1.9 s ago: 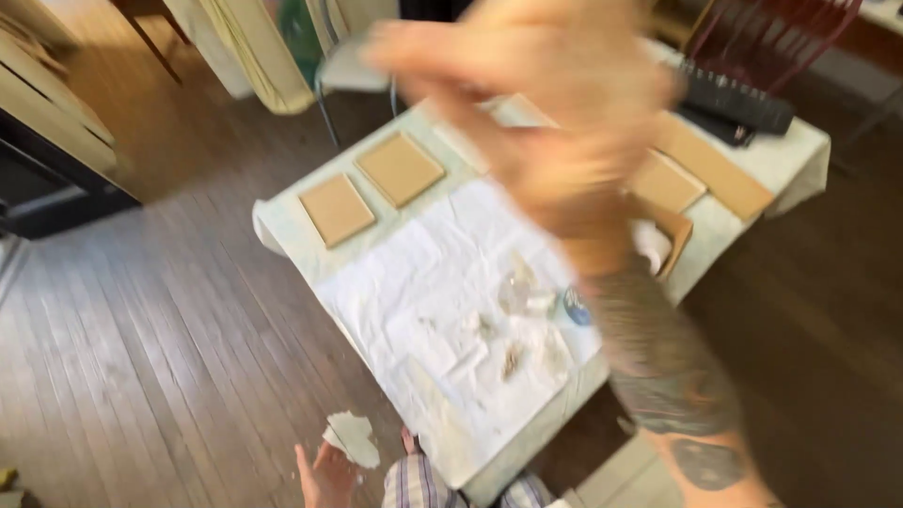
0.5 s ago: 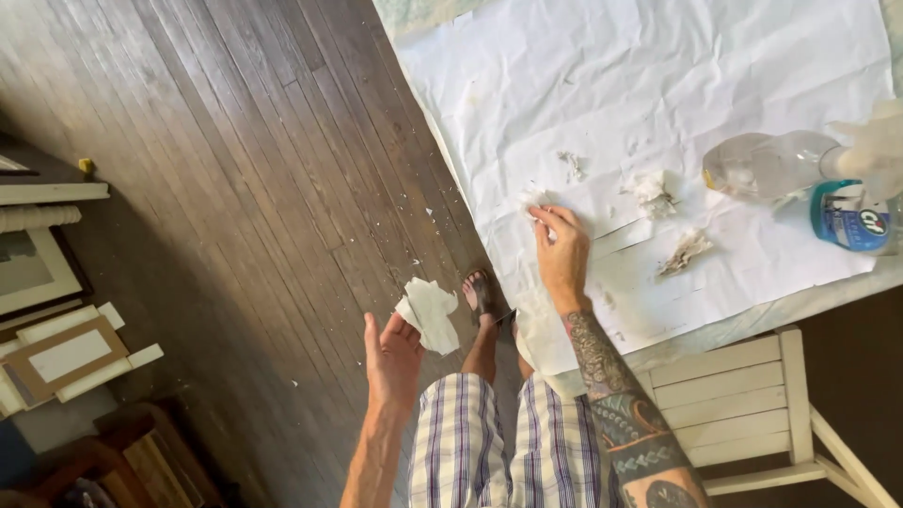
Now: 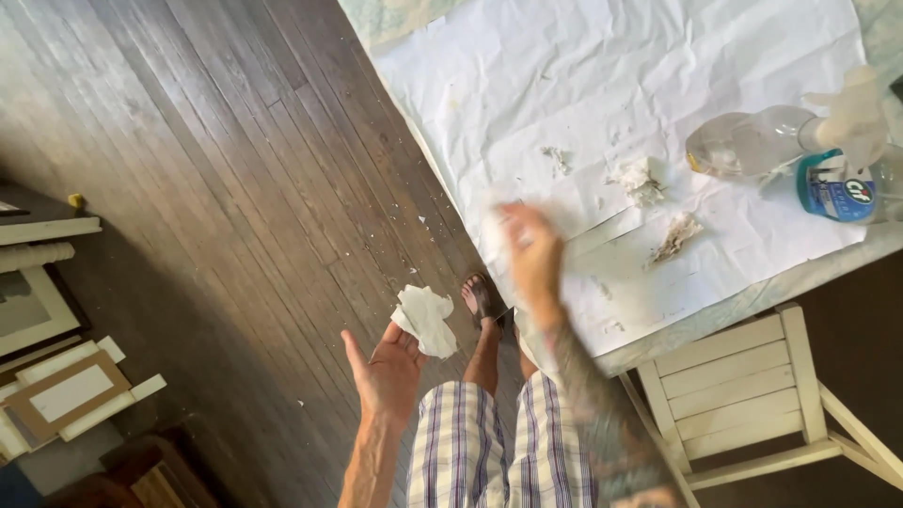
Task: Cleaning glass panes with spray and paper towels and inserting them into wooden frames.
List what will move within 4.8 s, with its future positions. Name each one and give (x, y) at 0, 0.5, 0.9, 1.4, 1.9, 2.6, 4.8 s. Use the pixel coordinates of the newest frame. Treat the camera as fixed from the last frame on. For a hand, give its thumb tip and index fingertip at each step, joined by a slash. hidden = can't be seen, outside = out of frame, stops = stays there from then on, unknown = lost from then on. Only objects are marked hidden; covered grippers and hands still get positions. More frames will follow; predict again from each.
wadded white paper towel: (498, 230) (418, 260) (520, 205) (518, 211) (512, 220) (451, 273) hidden
right hand: (502, 237)/(490, 221) (450, 288)/(440, 270) (522, 225)/(521, 210) (514, 233)/(510, 215) (512, 238)/(502, 225) (499, 299)/(459, 290) unknown

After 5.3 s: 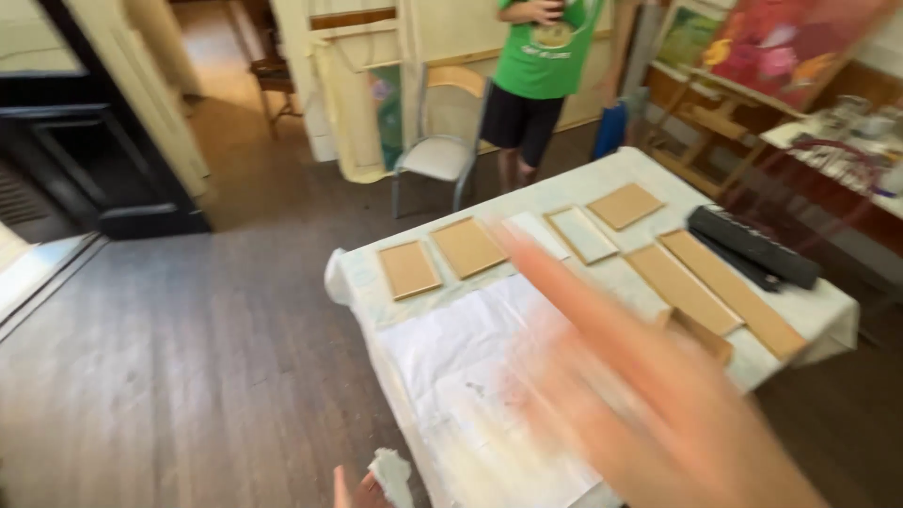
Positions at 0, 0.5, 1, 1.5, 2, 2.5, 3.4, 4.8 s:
clear glass pane: hidden hidden (429, 477) (433, 454) (423, 456) stops
crumpled white paper towel: hidden hidden (389, 487) (397, 473) (386, 474) (385, 474) (384, 460) (370, 480)
wadded white paper towel: hidden (520, 185) (628, 391) (474, 458) (406, 470) (417, 440) (350, 435) (382, 444)
right hand: (437, 198)/(403, 92) (537, 176)/(523, 86) (632, 381)/(631, 364) (483, 462)/(477, 450) (429, 489)/(406, 478) (433, 468)/(428, 435) (364, 457)/(356, 438) (380, 464)/(385, 442)

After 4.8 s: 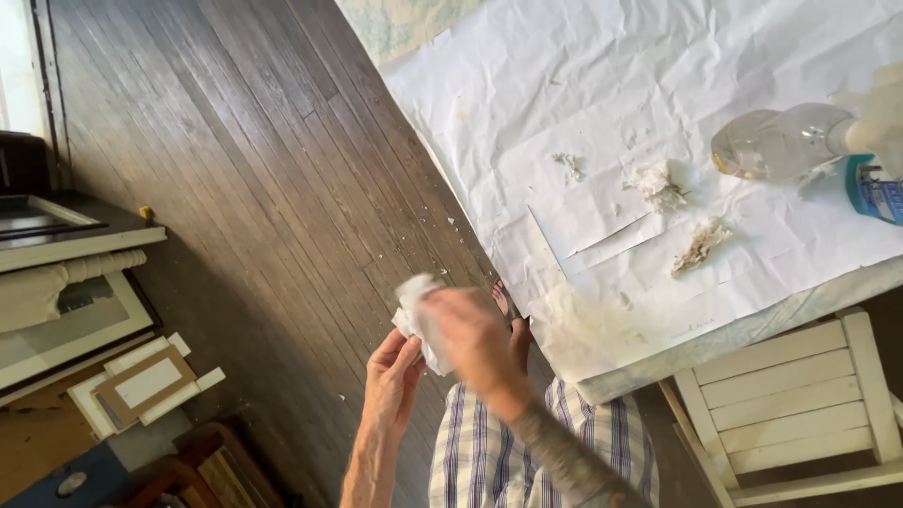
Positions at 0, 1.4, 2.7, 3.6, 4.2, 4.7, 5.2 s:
clear glass pane: (487, 286) (489, 286) (504, 286) (485, 285) outside outside outside
crumpled white paper towel: (418, 336) (431, 326) (446, 329) (390, 349) outside outside outside
wadded white paper towel: (420, 301) (499, 265) (481, 272) (694, 283) hidden hidden hidden
left hand: (418, 339)/(425, 321) (427, 334)/(430, 319) (445, 330)/(447, 324) (381, 353)/(391, 331) outside outside outside
right hand: (423, 326)/(423, 301) (516, 290)/(508, 259) (491, 305)/(468, 282) (705, 284)/(713, 263) unknown

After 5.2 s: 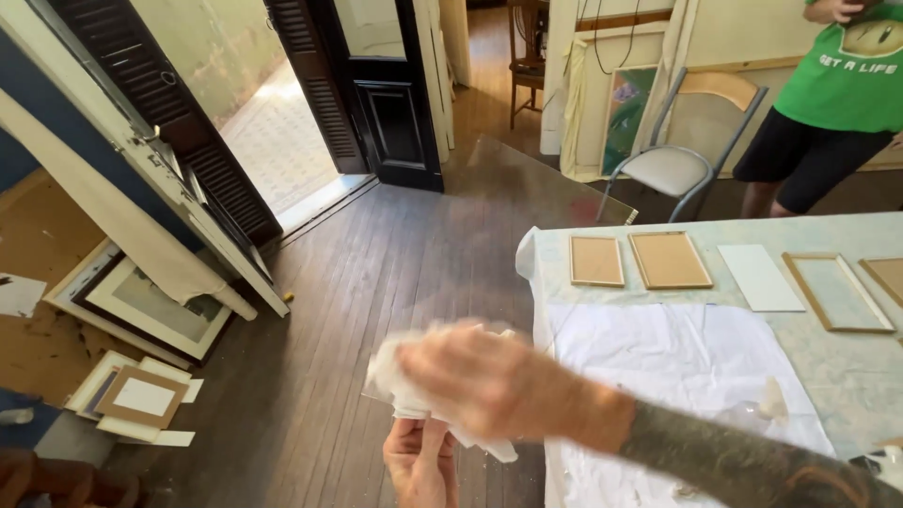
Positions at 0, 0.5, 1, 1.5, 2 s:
clear glass pane: (497, 268) (505, 304) (493, 300) (488, 333) (500, 414)
crumpled white paper towel: (440, 421) (436, 412) (398, 401) (408, 409) (402, 425)
wadded white paper towel: (398, 360) (729, 61) (630, 229) (602, 275) (596, 361)
left hand: (441, 411)/(436, 382) (430, 422)/(423, 392) (388, 408)/(395, 385) (397, 411)/(414, 399) (389, 422)/(410, 412)
right hand: (416, 369)/(390, 362) (721, 43)/(733, 0) (639, 210)/(608, 196) (588, 275)/(573, 267) (587, 342)/(575, 343)

